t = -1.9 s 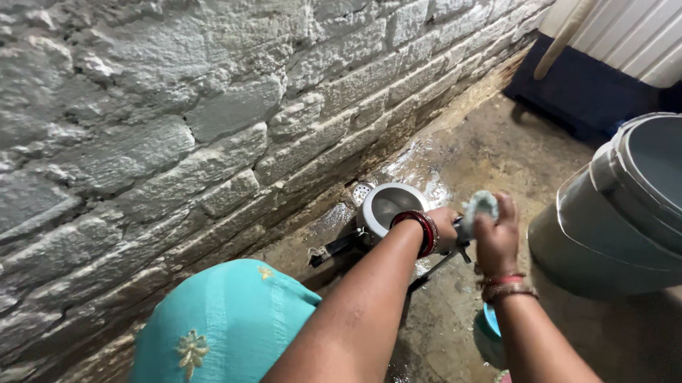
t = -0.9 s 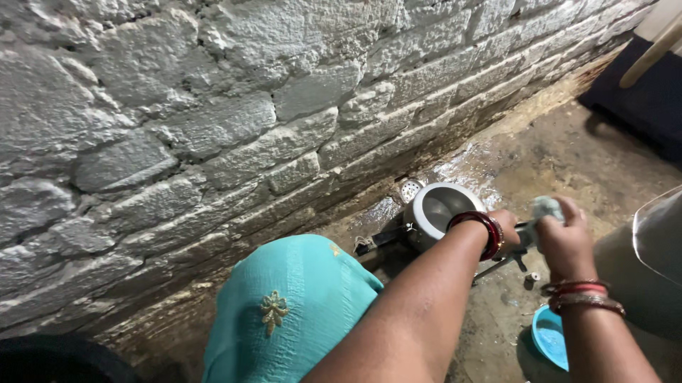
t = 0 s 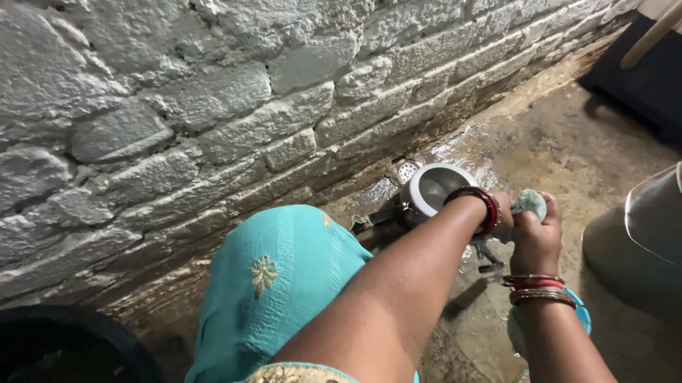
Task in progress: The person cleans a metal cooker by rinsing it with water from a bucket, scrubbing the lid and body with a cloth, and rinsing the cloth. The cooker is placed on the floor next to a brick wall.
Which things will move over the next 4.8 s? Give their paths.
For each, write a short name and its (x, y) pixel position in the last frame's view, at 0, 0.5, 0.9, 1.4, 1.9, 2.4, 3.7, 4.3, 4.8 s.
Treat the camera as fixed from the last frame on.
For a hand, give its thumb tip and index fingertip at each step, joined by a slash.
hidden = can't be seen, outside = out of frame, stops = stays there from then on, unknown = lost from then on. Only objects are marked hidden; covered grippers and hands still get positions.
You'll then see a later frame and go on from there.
metal cooker lid with black handle: (503, 234) (494, 242) (495, 241) (493, 236) (498, 218) (499, 207) (514, 207) (534, 206) (523, 213)
pale blue-green scrubbing cloth: (529, 205) (517, 214) (517, 225) (516, 231) (534, 194) (526, 189) (535, 179) (572, 202) (551, 185)
left hand: (504, 234)/(497, 230) (495, 230)/(487, 230) (496, 234)/(490, 233) (499, 224)/(501, 223) (504, 208)/(512, 202) (529, 173)/(529, 175) (521, 209)/(529, 201) (524, 221)/(546, 200) (520, 221)/(524, 207)
right hand: (525, 215)/(532, 195) (515, 222)/(516, 210) (513, 224)/(510, 212) (531, 221)/(524, 218) (524, 202)/(544, 195) (521, 205)/(541, 193) (543, 194)/(548, 171) (580, 199)/(568, 180) (549, 192)/(561, 177)

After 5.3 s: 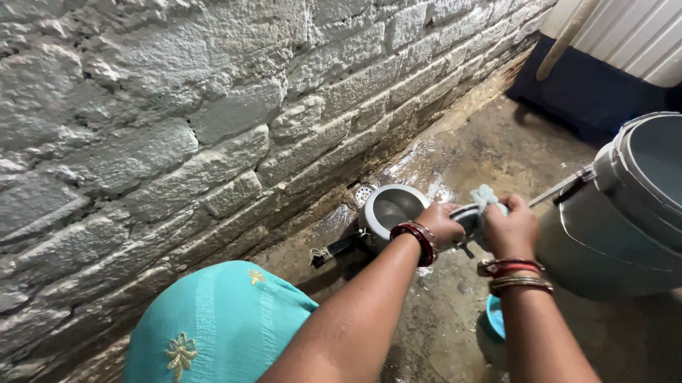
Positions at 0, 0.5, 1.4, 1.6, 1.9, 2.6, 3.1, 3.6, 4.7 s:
metal cooker lid with black handle: (466, 224) (465, 226) (468, 247) (467, 263) (457, 251) (440, 242) (442, 241) (460, 258) (470, 228)
pale blue-green scrubbing cloth: (485, 202) (504, 195) (495, 218) (464, 206) (472, 221) (459, 231) (461, 247) (487, 226) (497, 211)
left hand: (460, 232)/(467, 216) (463, 231)/(468, 212) (477, 213)/(474, 211) (501, 213)/(464, 232) (473, 191)/(421, 195) (444, 177)/(449, 204) (441, 174)/(452, 207) (475, 195)/(458, 208) (405, 175)/(426, 189)
right hand: (487, 204)/(491, 202) (511, 199)/(518, 193) (499, 212)/(487, 205) (475, 219)/(469, 213) (469, 222)/(466, 203) (457, 249)/(456, 229) (458, 268)/(456, 250) (490, 225)/(498, 223) (496, 244)/(509, 212)

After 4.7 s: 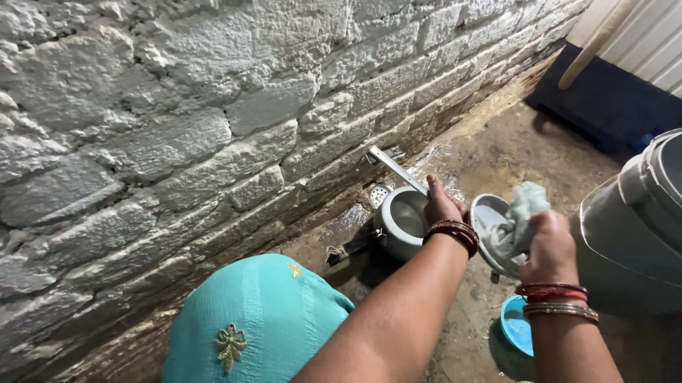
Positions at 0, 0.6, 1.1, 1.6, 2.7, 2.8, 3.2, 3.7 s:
metal cooker lid with black handle: (492, 232) (492, 233) (490, 236) (488, 223) (479, 231) (481, 237) (480, 239) (492, 237)
pale blue-green scrubbing cloth: (520, 216) (502, 222) (504, 225) (488, 229) (496, 214) (496, 205) (495, 208) (517, 232)
left hand: (427, 175)/(449, 190) (443, 173)/(454, 200) (447, 176)/(454, 202) (447, 165)/(446, 191) (454, 163)/(452, 188) (459, 163)/(455, 185) (460, 163)/(455, 189) (451, 166)/(452, 197)
right hand: (517, 249)/(532, 218) (515, 233)/(512, 219) (511, 231)/(512, 224) (496, 236)/(495, 230) (486, 222)/(493, 201) (491, 220)/(488, 193) (491, 221)/(489, 201) (529, 219)/(534, 212)

